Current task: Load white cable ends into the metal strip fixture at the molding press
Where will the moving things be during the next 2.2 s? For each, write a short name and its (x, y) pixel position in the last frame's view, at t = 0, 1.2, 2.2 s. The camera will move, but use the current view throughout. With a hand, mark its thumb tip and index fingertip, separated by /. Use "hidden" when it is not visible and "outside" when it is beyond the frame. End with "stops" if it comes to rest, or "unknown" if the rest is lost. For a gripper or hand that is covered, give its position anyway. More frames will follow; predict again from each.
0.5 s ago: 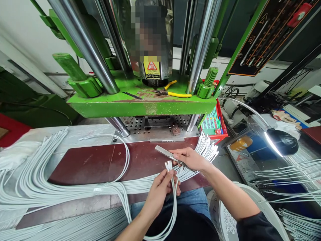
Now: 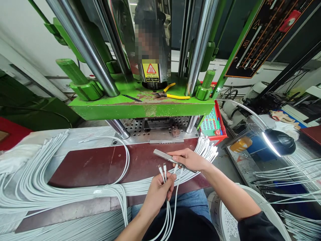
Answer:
left hand: (177, 174)/(172, 184) (173, 171)/(176, 175) (170, 171)/(166, 189)

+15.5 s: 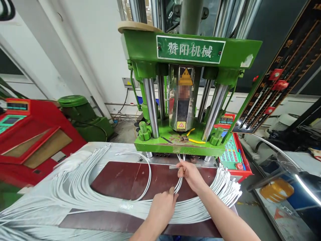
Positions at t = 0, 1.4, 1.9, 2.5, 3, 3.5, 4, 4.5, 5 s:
small bunch of white cables: (180, 181) (158, 162) stops
small bunch of white cables: hidden hidden hidden (168, 201) (164, 197) (164, 196) (163, 196) (163, 202) (185, 199)
left hand: (175, 193)/(174, 190) (160, 189)/(158, 187) (163, 207)/(160, 208) (160, 201)/(159, 205) (156, 205)/(155, 209) (156, 204)/(152, 209) (155, 198)/(150, 205) (165, 205)/(162, 207) (176, 205)/(172, 212)
right hand: (181, 160)/(175, 167) (192, 183)/(191, 183) (186, 192)/(188, 193) (175, 204)/(177, 200) (174, 193)/(174, 195) (175, 191)/(175, 194) (171, 205)/(175, 200) (172, 202)/(174, 199) (209, 186)/(207, 185)

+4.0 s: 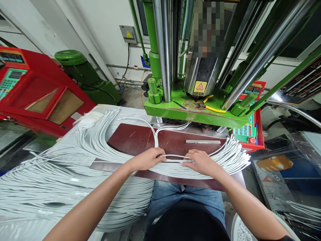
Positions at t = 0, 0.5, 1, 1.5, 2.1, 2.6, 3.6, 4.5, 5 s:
metal strip fixture: (203, 142) (203, 142) (203, 142) (203, 142) (203, 142) (203, 142) (203, 142) (209, 144) (214, 148)
small bunch of white cables: (175, 157) (175, 161) (197, 162) (216, 188) (225, 184) (219, 175) (214, 184) (214, 183) (217, 183)
left hand: (168, 158)/(163, 162) (178, 164)/(174, 165) (189, 166)/(184, 170) unknown
right hand: (182, 165)/(185, 161) (184, 163)/(185, 161) (224, 154)/(220, 153) (214, 163)/(217, 165) (230, 147)/(210, 155) (221, 148)/(209, 143) (204, 150)/(197, 151) (206, 145)/(206, 142) (209, 145)/(208, 144)

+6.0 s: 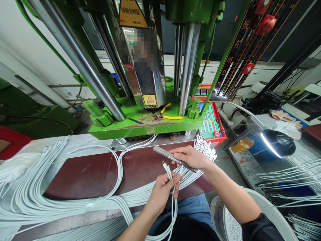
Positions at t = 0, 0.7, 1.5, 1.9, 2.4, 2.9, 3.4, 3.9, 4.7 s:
metal strip fixture: (175, 159) (176, 157) (175, 158) (176, 157) (175, 157) (173, 158) (180, 155) (174, 156) (167, 155)
small bunch of white cables: (174, 192) (177, 189) (172, 190) (175, 190) (173, 192) (172, 193) (177, 191) (176, 190) (173, 184)
left hand: (180, 174)/(182, 182) (176, 171)/(178, 176) (176, 171)/(176, 176) (172, 168)/(174, 171) (172, 170)/(175, 173) (172, 170)/(175, 173) (154, 166)/(160, 166) (167, 168)/(171, 169) (161, 163)/(162, 167)

